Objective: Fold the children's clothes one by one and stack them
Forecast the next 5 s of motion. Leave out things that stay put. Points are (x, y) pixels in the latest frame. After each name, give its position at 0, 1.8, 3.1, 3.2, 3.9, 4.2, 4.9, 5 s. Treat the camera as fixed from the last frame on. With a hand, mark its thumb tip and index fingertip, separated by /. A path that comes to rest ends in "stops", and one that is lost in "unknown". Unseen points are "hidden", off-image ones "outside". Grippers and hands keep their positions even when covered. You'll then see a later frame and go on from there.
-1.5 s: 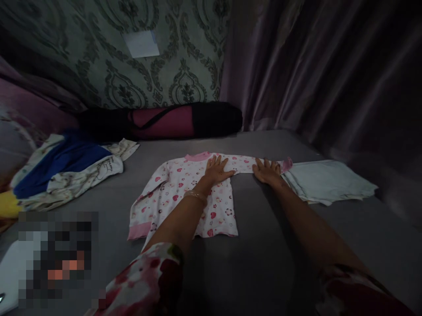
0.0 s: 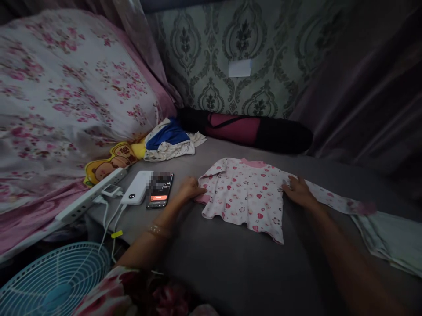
left hand: (205, 189)/(197, 193) (186, 169)/(183, 168) (203, 152)/(204, 151) (219, 160)/(221, 160) (207, 158)/(206, 154) (208, 158)/(205, 158) (211, 167)/(211, 162) (221, 174)/(222, 169)
right hand: (284, 184)/(290, 177) (223, 163)/(225, 157) (218, 164)/(221, 158) (219, 165)/(221, 159) (218, 165)/(222, 158) (237, 167)/(236, 160) (286, 219)/(278, 219) (284, 225)/(276, 225)

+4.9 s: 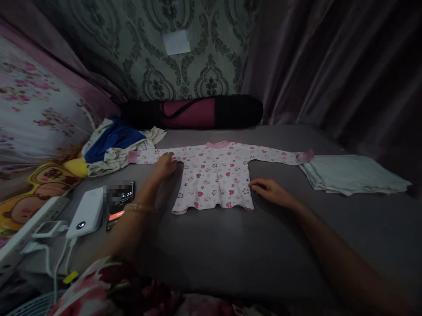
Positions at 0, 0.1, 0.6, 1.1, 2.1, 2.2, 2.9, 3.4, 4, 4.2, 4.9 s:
left hand: (175, 161)/(175, 155) (187, 165)/(187, 159) (245, 211)/(244, 206) (244, 202)/(243, 203) (205, 206)/(211, 193) (186, 206)/(186, 191) (177, 196)/(170, 198) (190, 176)/(189, 179) (204, 170)/(201, 162) (196, 168)/(198, 162) (184, 165)/(180, 167)
right hand: (252, 186)/(246, 188) (250, 192)/(245, 195) (250, 209)/(248, 210) (253, 203)/(247, 205) (262, 203)/(253, 204) (261, 203)/(253, 206) (260, 203)/(252, 204) (239, 170)/(231, 170) (223, 169)/(225, 160) (226, 192)/(224, 178) (247, 166)/(248, 173)

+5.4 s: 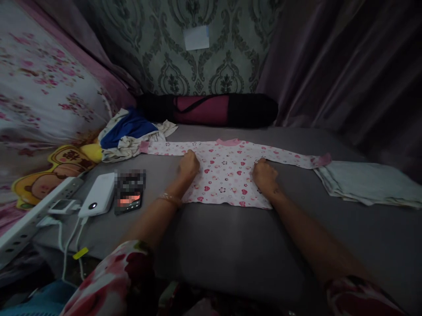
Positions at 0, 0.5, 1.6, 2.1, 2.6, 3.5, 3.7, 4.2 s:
left hand: (192, 159)/(192, 156) (191, 162)/(191, 157) (217, 187)/(213, 173) (203, 186)/(199, 172) (204, 182)/(203, 178) (236, 184)/(237, 175) (240, 171)/(239, 169) (259, 156)/(259, 149)
right hand: (258, 166)/(261, 164) (265, 167)/(263, 166) (227, 192)/(226, 178) (253, 198)/(250, 184) (283, 191)/(279, 197) (323, 158)/(335, 158) (324, 159)/(328, 161) (334, 132)/(335, 130)

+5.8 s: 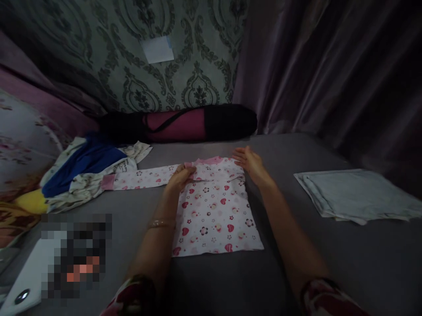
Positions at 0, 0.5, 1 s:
left hand: (199, 164)/(194, 166) (189, 166)/(185, 165) (186, 168)/(183, 166)
right hand: (246, 145)/(234, 150) (242, 154)/(237, 157) (230, 171)/(230, 162)

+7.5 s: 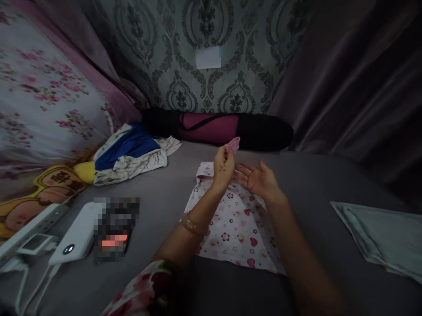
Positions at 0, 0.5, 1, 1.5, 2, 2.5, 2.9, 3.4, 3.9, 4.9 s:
left hand: (230, 149)/(233, 149) (260, 173)/(259, 166) (201, 174)/(206, 166) (201, 182)/(207, 170) (213, 179)/(215, 171) (214, 182)/(215, 170) (208, 183)/(211, 175) (203, 188)/(206, 179) (198, 185)/(198, 184) (207, 189)/(209, 180)
right hand: (261, 159)/(237, 164) (263, 157)/(249, 164) (255, 176)/(258, 172) (263, 179)/(265, 170) (242, 178)/(251, 171) (240, 178)/(251, 173) (233, 177)/(238, 169) (214, 175)/(216, 166) (207, 174)/(210, 166) (212, 174)/(213, 167)

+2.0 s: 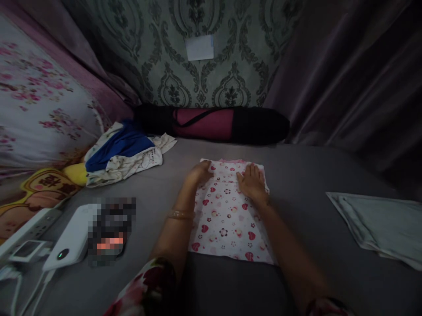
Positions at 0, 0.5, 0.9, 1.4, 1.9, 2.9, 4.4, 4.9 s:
left hand: (210, 175)/(211, 167) (211, 178)/(212, 166) (205, 179)/(208, 171) (200, 184)/(203, 176) (195, 182)/(195, 181) (204, 186)/(206, 176) (203, 186)/(205, 177) (200, 191)/(197, 179)
right hand: (239, 173)/(248, 165) (237, 173)/(248, 167) (230, 172)/(235, 164) (211, 171)/(213, 162) (203, 170)/(206, 162) (209, 170)/(210, 162) (247, 179)/(254, 167) (268, 220)/(270, 203)

